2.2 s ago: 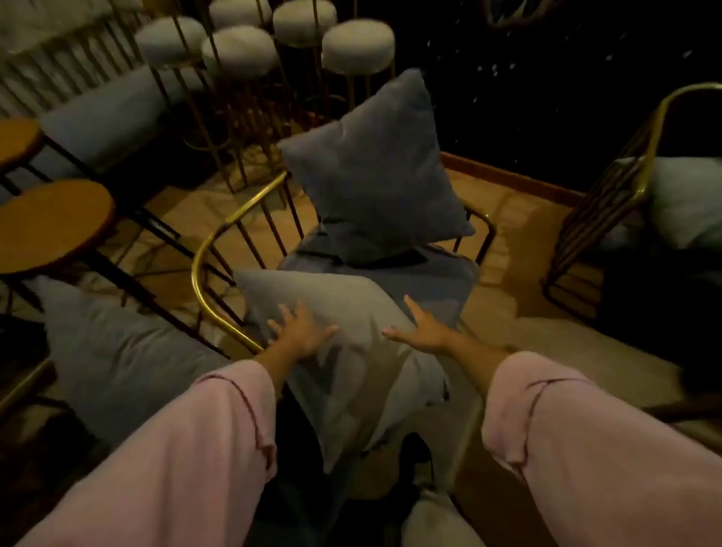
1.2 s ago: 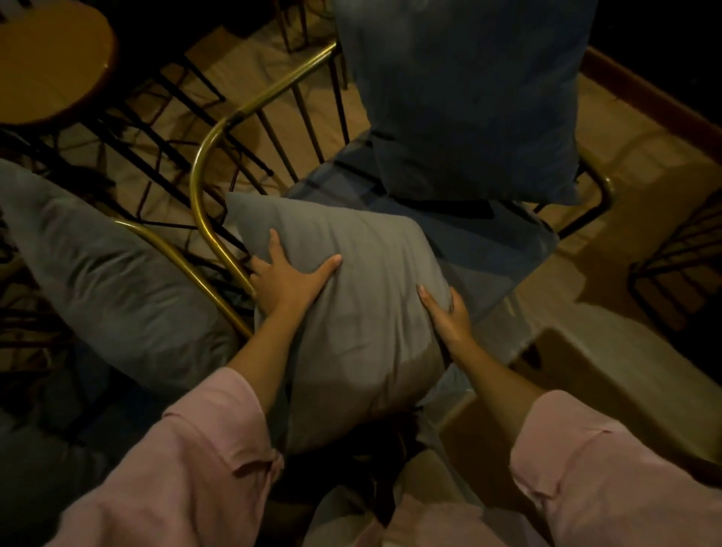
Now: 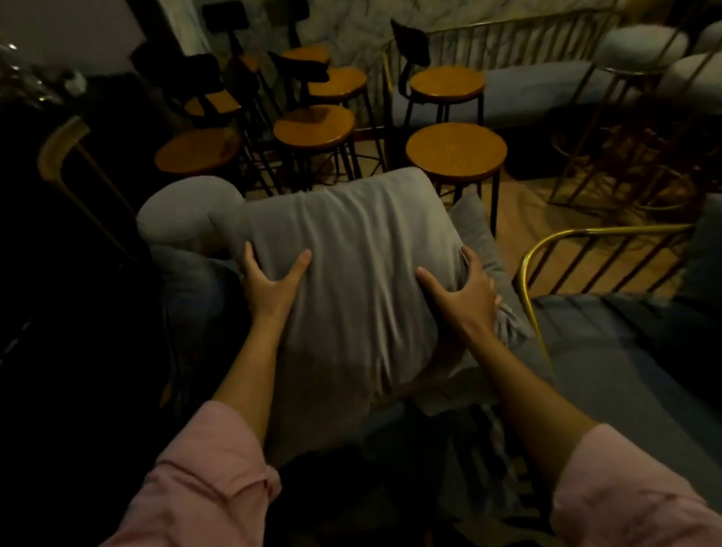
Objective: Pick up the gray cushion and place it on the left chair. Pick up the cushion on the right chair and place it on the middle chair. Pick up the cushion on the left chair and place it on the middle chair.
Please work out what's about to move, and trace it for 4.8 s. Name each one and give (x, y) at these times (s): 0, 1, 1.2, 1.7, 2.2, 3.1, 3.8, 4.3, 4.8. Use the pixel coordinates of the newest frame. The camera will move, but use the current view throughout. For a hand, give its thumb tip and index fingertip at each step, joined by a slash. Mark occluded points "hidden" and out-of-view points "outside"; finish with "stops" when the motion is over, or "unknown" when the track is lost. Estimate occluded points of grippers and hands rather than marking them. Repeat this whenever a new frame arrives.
wrinkled gray cushion: (350, 299) (373, 280) (373, 280) (373, 280) (373, 280) (373, 280) (373, 280) (373, 280) (359, 305)
blue cushion: (699, 282) (699, 282) (699, 282) outside outside (691, 394) (654, 408) stops
left hand: (307, 252)/(249, 241) (583, 285)/(548, 260) (661, 304)/(622, 282) outside/(712, 288) outside/(712, 275) (647, 378)/(600, 384) (679, 383)/(617, 363) (519, 367)/(479, 352) (316, 334)/(279, 350)
right hand: (423, 266)/(464, 245) outside outside outside outside outside outside (602, 320)/(586, 294) (442, 255)/(450, 275)

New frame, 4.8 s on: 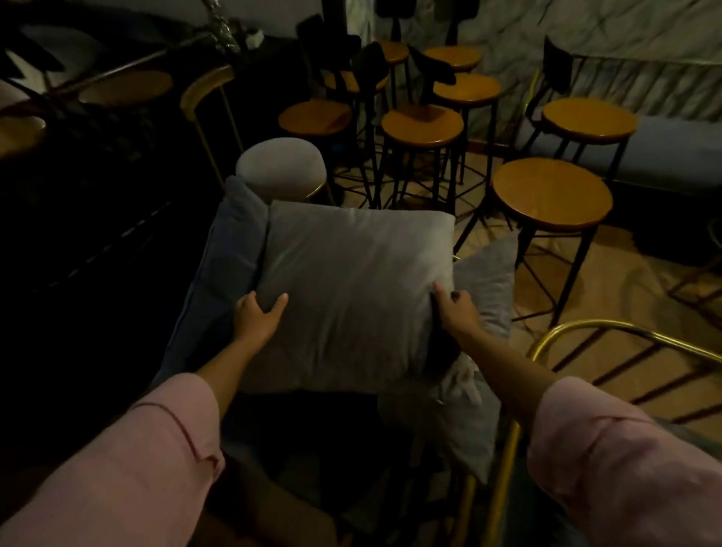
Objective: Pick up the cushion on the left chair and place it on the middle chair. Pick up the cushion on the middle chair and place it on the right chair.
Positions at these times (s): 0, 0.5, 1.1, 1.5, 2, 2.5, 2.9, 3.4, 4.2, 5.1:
wrinkled gray cushion: (355, 295) (355, 297) (552, 260) outside outside (705, 382) outside stops
gray cushion with tag: (479, 338) (479, 338) (479, 338) (479, 338) (479, 338) (479, 338) (479, 338) (479, 338) (453, 346) (485, 401)
left hand: (287, 295)/(260, 296) (287, 251)/(268, 273) (497, 199)/(474, 205) outside/(672, 265) outside/(670, 322) (678, 381)/(629, 349) (556, 368)/(527, 343) (381, 393)/(372, 386) (395, 333)/(395, 342) (411, 351)/(391, 360)
right hand: (434, 280)/(441, 304) (414, 261)/(443, 276) outside outside outside outside (704, 434)/outside (495, 373)/(512, 349) (439, 342)/(497, 318) (571, 446)/(626, 413)

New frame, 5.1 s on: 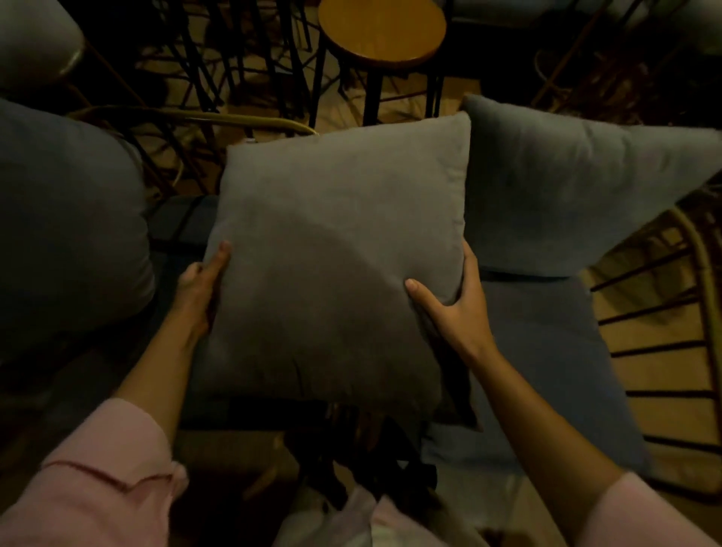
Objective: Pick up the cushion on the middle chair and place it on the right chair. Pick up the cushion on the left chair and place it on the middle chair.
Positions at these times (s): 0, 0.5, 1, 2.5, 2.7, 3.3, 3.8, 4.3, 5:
gray cushion with tag: (338, 271) (553, 341) (541, 354) hidden hidden hidden (521, 345) stops
blue-gray cushion: (62, 226) (62, 226) (62, 226) (26, 224) (36, 236) (69, 234) (188, 308) (195, 304) (195, 304)
left hand: (234, 241)/(230, 261) (485, 318)/(456, 303) (527, 355)/(458, 318) outside outside outside (96, 282)/(69, 252) (162, 343)/(125, 304) (476, 339)/(432, 313)
right hand: (413, 283)/(460, 234) outside (640, 364)/(681, 353) (92, 236)/(158, 228) (98, 219)/(155, 220) (91, 211)/(157, 217) (215, 293)/(263, 300) (240, 334)/(282, 307) (623, 359)/(651, 369)

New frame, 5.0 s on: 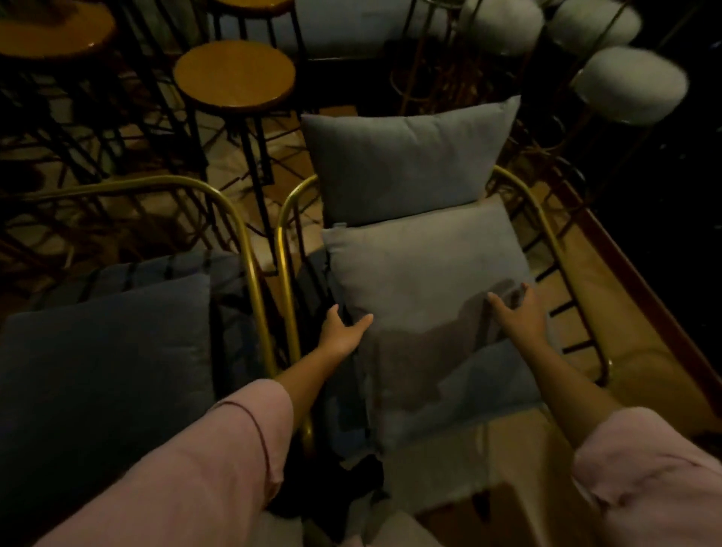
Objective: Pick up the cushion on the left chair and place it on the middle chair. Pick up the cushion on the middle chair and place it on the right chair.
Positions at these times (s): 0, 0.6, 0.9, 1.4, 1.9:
gray cushion with tag: (434, 316) (436, 335) (352, 307) (134, 212) (69, 177)
left hand: (373, 313)/(338, 305) (364, 264)/(343, 294) (262, 231)/(247, 263) outside outside
right hand: (483, 292)/(512, 295) (544, 277)/(531, 293) (459, 269)/(437, 287) (152, 142)/(215, 153) (52, 123)/(127, 135)

